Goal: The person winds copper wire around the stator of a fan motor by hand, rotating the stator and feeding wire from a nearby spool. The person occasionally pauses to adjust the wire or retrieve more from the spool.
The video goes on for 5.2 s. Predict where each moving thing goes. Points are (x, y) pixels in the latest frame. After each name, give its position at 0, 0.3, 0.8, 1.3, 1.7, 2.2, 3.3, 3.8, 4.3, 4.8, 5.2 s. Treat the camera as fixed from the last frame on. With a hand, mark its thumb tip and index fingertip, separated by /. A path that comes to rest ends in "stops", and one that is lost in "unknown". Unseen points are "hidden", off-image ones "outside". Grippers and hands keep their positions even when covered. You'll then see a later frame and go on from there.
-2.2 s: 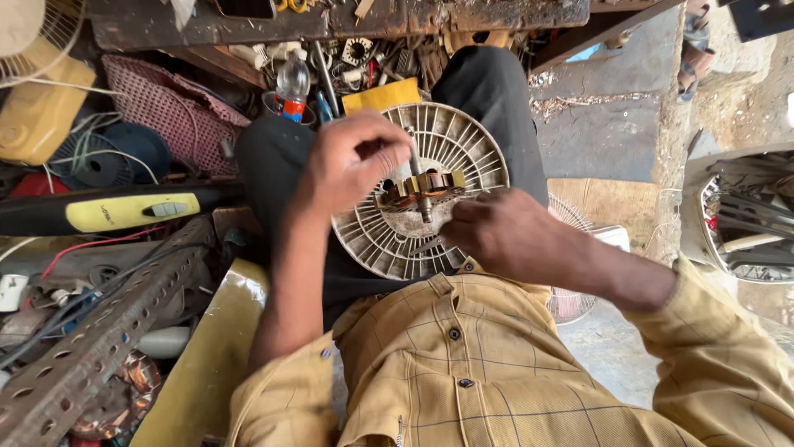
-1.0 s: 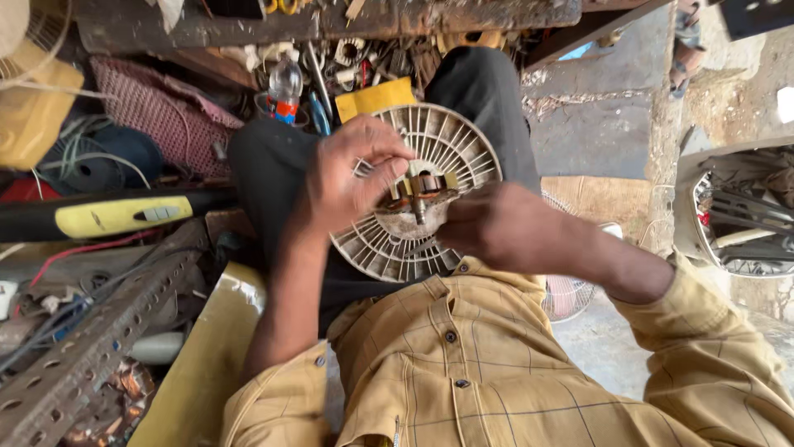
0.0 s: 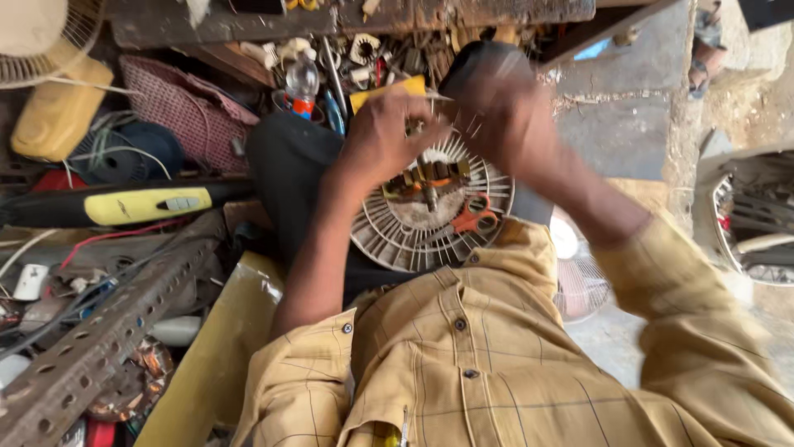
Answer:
fan motor stator with copper windings and shaft: (426, 179) (443, 179) (433, 181) (415, 184) (442, 180) (440, 175) (443, 181) (438, 181) (424, 182) (426, 181) (439, 176)
thin copper wire strand: (444, 118) (479, 153) (450, 227) (435, 197) (448, 108) (443, 135) (472, 157) (451, 225) (439, 215) (442, 114) (449, 137)
left hand: (447, 129)/(434, 118) (431, 201)/(438, 194) (436, 151)/(437, 143) (441, 148)/(439, 143) (443, 150)/(432, 143) (429, 188)/(427, 186) (426, 208)/(430, 202) (424, 159)/(431, 148) (446, 152)/(444, 144) (448, 142)/(428, 135) (433, 213)/(430, 203)
right hand: (445, 136)/(450, 129) (464, 162)/(468, 154) (470, 232)/(458, 230) (454, 201)/(449, 199) (455, 116)/(459, 114) (456, 131)/(461, 123) (483, 169)/(480, 164) (475, 231)/(460, 227) (449, 216)/(452, 212) (451, 135)/(453, 122) (456, 131)/(460, 122)

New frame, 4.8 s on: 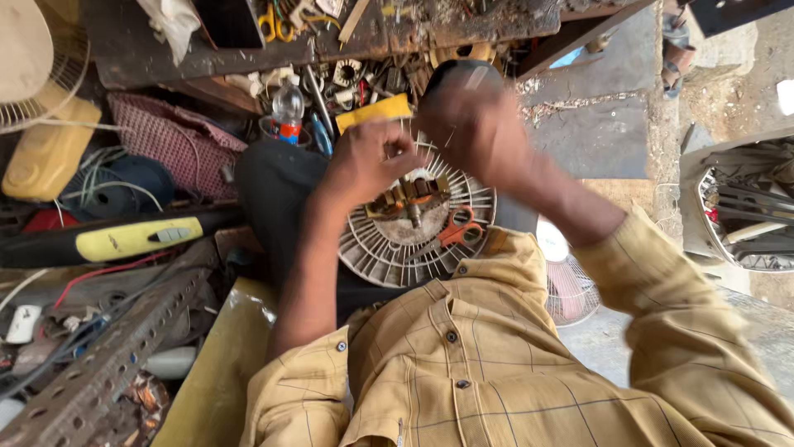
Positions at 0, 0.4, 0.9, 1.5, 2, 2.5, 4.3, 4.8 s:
fan motor stator with copper windings and shaft: (411, 196) (423, 191) (427, 192) (422, 193) (402, 197) (400, 200) (396, 189) (388, 194)
thin copper wire strand: (422, 130) (431, 153) (464, 165) (454, 201) (396, 147) (372, 157) hidden hidden
left hand: (429, 157)/(410, 152) (419, 227)/(416, 218) (412, 217)/(417, 213) (417, 219)/(419, 199) (389, 215)/(385, 201) (402, 208)/(406, 186) (384, 196)/(377, 185) (374, 204)/(369, 195)
right hand: (433, 150)/(434, 137) (437, 146)/(440, 137) (455, 190)/(452, 186) (461, 210)/(452, 208) (397, 163)/(393, 148) (374, 166)/(373, 159) unknown

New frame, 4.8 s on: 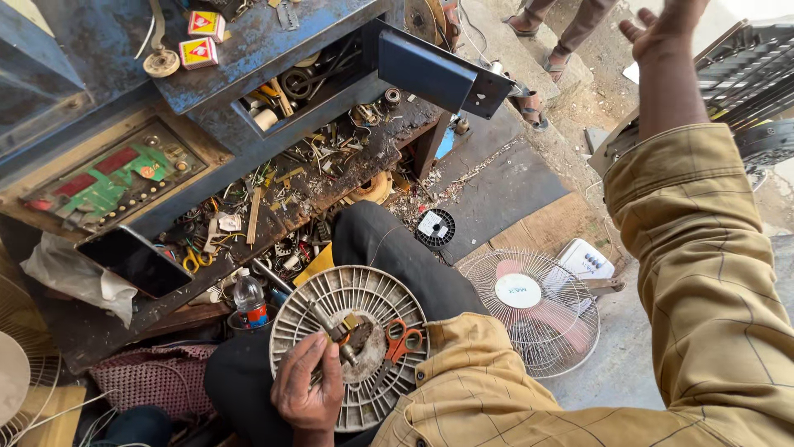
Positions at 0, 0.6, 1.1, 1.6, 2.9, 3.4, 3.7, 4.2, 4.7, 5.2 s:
coil of blue cable: hidden (638, 75) (262, 324) (236, 412) hidden hidden hidden hidden hidden hidden
left hand: (332, 346)/(323, 341) (319, 350)/(299, 336) (213, 329)/(205, 303) outside/(184, 436) (343, 336)/(317, 315) (323, 364)/(305, 339) (320, 358)/(305, 336) (327, 356)/(313, 337) (334, 330)/(321, 321) (333, 327)/(323, 325)

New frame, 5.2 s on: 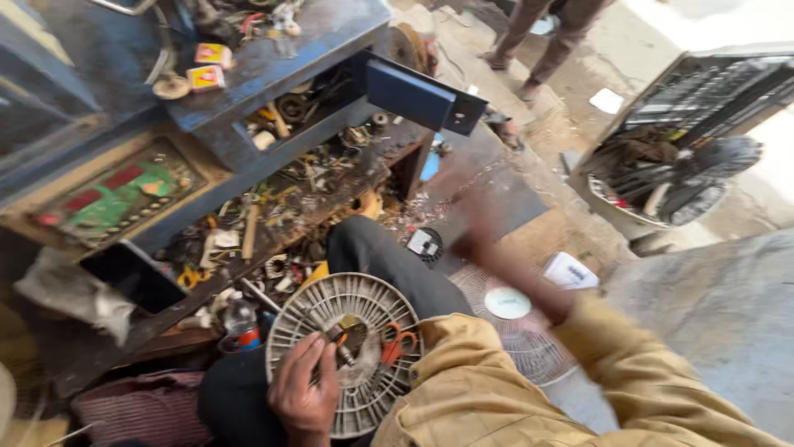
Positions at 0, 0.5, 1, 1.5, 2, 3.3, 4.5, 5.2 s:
fan motor stator with copper windings and shaft: (337, 333) (339, 338) (329, 330) (342, 332) (341, 331) (350, 334) (353, 338) (342, 350)
thin copper wire strand: hidden hidden hidden hidden hidden hidden (330, 278) (346, 332)
left hand: (327, 345)/(317, 343) (324, 341)/(315, 336) (326, 342)/(319, 333) (328, 344)/(318, 339) (328, 346)/(316, 345) (351, 348)/(341, 343) (341, 296)/(332, 296) (350, 307)/(338, 307)
right hand: (431, 223)/(440, 188) (774, 103)/outside (561, 175)/(642, 98) (420, 329)/(428, 276) (418, 311)/(416, 263) (375, 318)/(350, 310) (351, 263)/(351, 268) (347, 323)/(368, 302)

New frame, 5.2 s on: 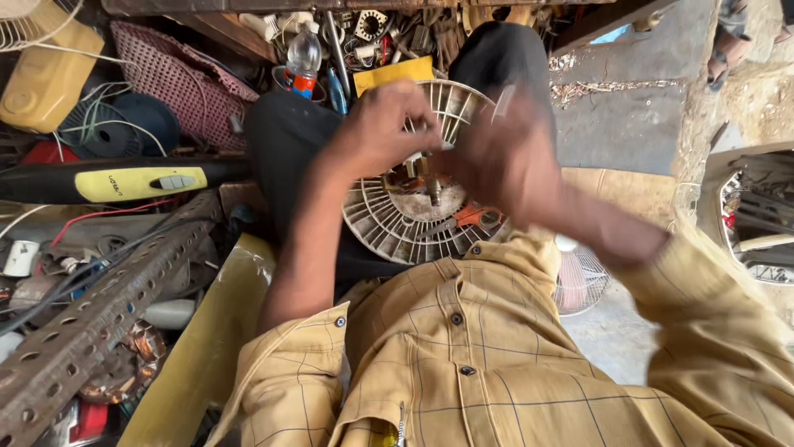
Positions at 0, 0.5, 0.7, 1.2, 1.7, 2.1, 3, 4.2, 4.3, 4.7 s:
fan motor stator with copper windings and shaft: (416, 174) (440, 170) (429, 174) (429, 174) (429, 174) (443, 168) (427, 169) (444, 167) stops
thin copper wire strand: (432, 159) (462, 71) (524, 70) (677, 108) (461, 205) (448, 108) (449, 99) (451, 84) (454, 66) (510, 128)
left hand: (457, 136)/(441, 127) (465, 122)/(455, 105) (457, 192)/(456, 172) (511, 204)/(501, 221) (491, 256)/(493, 248) (440, 192)/(438, 175) (456, 126)/(441, 115) (438, 140)/(432, 133) (458, 116)/(437, 107) (446, 200)/(447, 188)
right hand: (439, 151)/(477, 146) (486, 75)/(488, 77) (522, 70)/(531, 71) (670, 110)/(686, 106) (474, 212)/(458, 218) (455, 106)/(459, 102) (457, 116)/(464, 120) (459, 85)/(461, 84) (468, 70)/(472, 73) (512, 125)/(523, 116)

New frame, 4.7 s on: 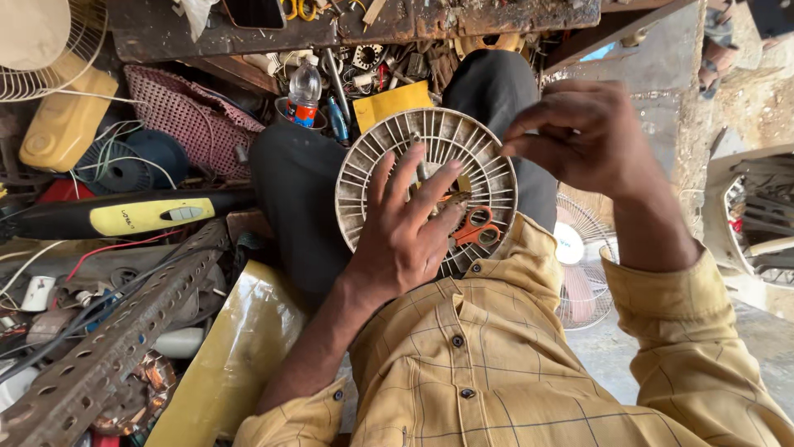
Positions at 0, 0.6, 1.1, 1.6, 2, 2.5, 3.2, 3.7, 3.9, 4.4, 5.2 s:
fan motor stator with copper windings and shaft: (437, 190) (429, 192) (423, 190) (441, 189) (443, 190) (417, 192) (442, 191) (409, 192) (412, 180) (409, 181) (436, 192)
thin copper wire strand: (502, 149) (449, 244) (446, 126) (444, 132) (459, 234) (432, 201) (465, 237) hidden hidden hidden (463, 235)
left hand: (445, 221)/(446, 209) (430, 169)/(435, 158) (446, 151)/(428, 144) (430, 184)/(429, 175) (444, 195)/(442, 184) (451, 154)/(444, 146) (427, 182)/(429, 165) (359, 180)/(352, 168) (388, 185)/(381, 164) (393, 184)/(390, 173) (418, 214)/(436, 208)
right hand: (504, 147)/(514, 137) (466, 244)/(464, 241) (445, 137)/(457, 130) (449, 132)/(472, 128) (476, 221)/(467, 216) (460, 197)/(465, 195) (477, 234)/(482, 215) unknown

